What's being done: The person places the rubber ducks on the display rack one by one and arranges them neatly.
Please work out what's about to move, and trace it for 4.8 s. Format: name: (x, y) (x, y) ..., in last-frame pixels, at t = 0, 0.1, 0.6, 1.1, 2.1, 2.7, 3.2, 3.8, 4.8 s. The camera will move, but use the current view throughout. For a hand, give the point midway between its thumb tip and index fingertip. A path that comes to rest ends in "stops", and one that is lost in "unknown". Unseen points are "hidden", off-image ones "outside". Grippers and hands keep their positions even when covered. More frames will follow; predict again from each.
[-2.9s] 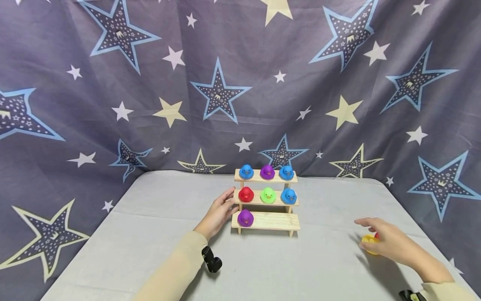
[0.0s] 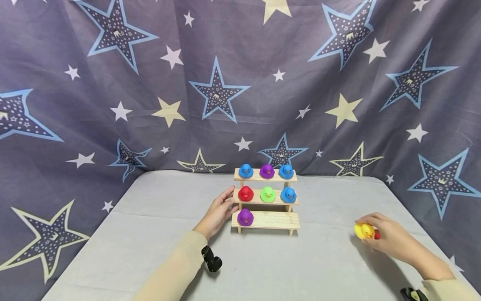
yellow rubber duck: (365, 231) (361, 230) (338, 224) (309, 219) (273, 217) (270, 218) stops
right hand: (352, 231) (349, 230) (327, 225) (300, 220) (264, 217) (262, 219) (259, 220) (261, 218) (287, 217)

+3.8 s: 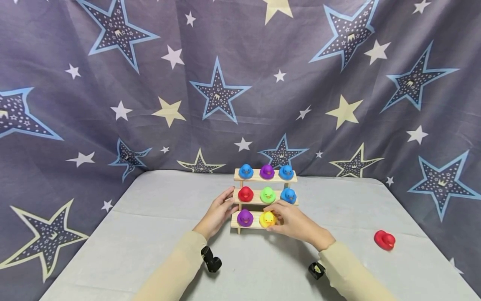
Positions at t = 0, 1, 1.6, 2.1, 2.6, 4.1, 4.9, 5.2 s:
red rubber duck: (385, 240) (385, 240) (385, 240) (385, 240) (385, 240) (385, 239) (385, 234) (383, 230)
right hand: (261, 219) (287, 218) (315, 218) (341, 221) (363, 225) (373, 239) (373, 235) (370, 231)

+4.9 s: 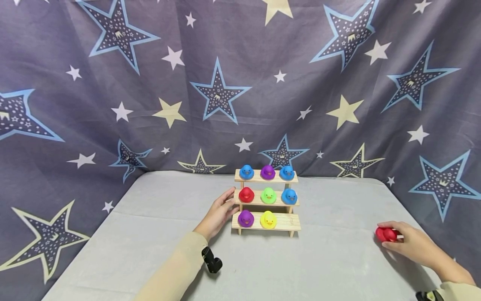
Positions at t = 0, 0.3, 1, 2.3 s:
red rubber duck: (386, 235) (384, 231) (359, 225) (297, 221)
right hand: (374, 235) (371, 231) (347, 226) (287, 221)

